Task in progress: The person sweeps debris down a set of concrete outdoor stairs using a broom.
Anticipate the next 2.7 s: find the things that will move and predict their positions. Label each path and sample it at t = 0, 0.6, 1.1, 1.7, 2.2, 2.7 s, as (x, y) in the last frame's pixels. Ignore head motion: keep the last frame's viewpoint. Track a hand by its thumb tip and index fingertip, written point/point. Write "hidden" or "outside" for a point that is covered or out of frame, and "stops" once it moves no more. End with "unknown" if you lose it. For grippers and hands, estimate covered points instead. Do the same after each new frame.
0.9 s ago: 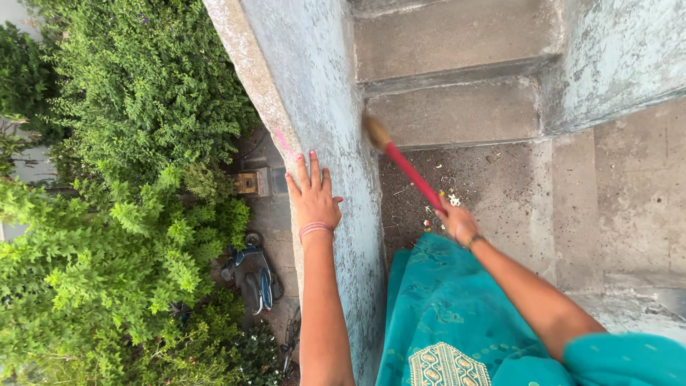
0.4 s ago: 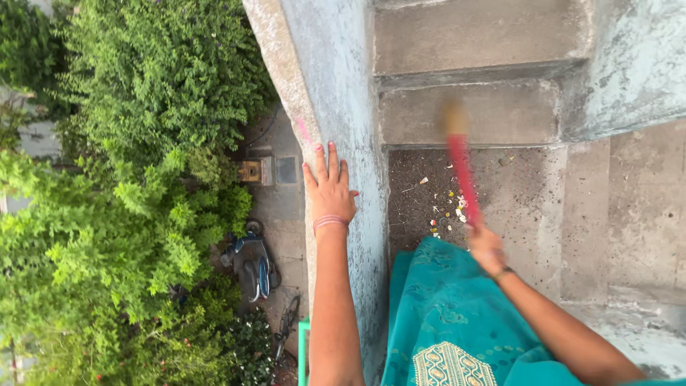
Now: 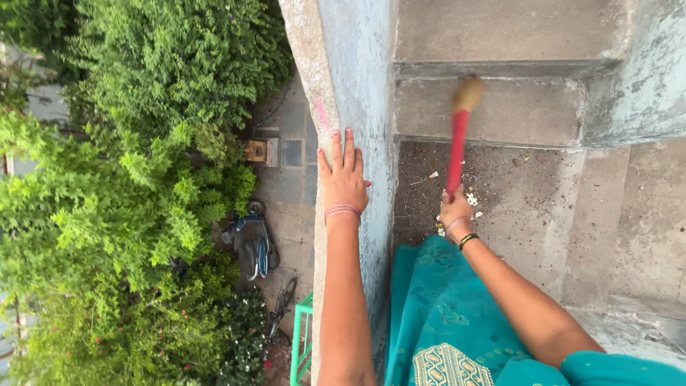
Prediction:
grass broom with red handle: (459, 139) (475, 149) (550, 156) (567, 139) (458, 158) (563, 196)
right hand: (445, 194)/(454, 187) (475, 198)/(481, 196) (537, 192)/(534, 195) (554, 168)/(548, 175) (467, 212)/(466, 213) (530, 237)/(534, 243)

